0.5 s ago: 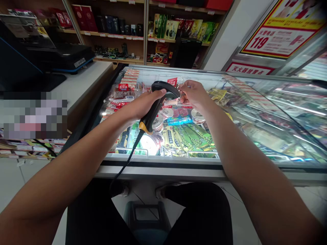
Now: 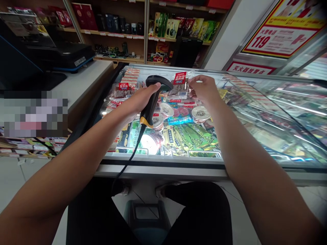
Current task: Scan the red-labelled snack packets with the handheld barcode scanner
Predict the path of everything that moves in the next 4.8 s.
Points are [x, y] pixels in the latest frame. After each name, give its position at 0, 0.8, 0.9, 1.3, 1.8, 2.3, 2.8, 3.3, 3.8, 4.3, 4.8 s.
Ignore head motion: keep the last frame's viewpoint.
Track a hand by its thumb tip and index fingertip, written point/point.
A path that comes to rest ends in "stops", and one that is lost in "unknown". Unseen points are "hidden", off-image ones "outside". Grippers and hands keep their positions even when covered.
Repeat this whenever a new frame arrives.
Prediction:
black and yellow handheld barcode scanner: [153, 99] [154, 98] [153, 96] [158, 101] [153, 98] [151, 101] [153, 101] [156, 102] [149, 92] [121, 89] [142, 100]
clear snack packet with red label: hidden [163, 100] [163, 98] [173, 87] [184, 87] [183, 91] [183, 91] hidden hidden hidden hidden
clear snack packet with red label: hidden hidden hidden hidden hidden hidden [164, 103] [181, 89] [187, 87] stops
clear snack packet with red label: [123, 91] [123, 91] [123, 91] [123, 91] [123, 91] [123, 91] [123, 91] [123, 91] [123, 91] [138, 100] [151, 108]
left hand: [159, 83]/[162, 95] [159, 83]/[161, 94] [159, 81]/[161, 93] [163, 83]/[165, 98] [159, 81]/[160, 94] [161, 86]/[160, 96] [160, 85]/[163, 96] [163, 80]/[168, 97] [155, 73]/[161, 89] [128, 80]/[122, 89] [153, 91]/[148, 96]
right hand: [189, 81]/[190, 85] [165, 98]/[167, 96] [167, 94]/[168, 92] [180, 82]/[177, 78] [194, 81]/[190, 79] [178, 91]/[179, 98] [167, 96]/[170, 100] [186, 82]/[190, 85] [196, 80]/[199, 83] [190, 82]/[189, 83] [153, 101]/[158, 110]

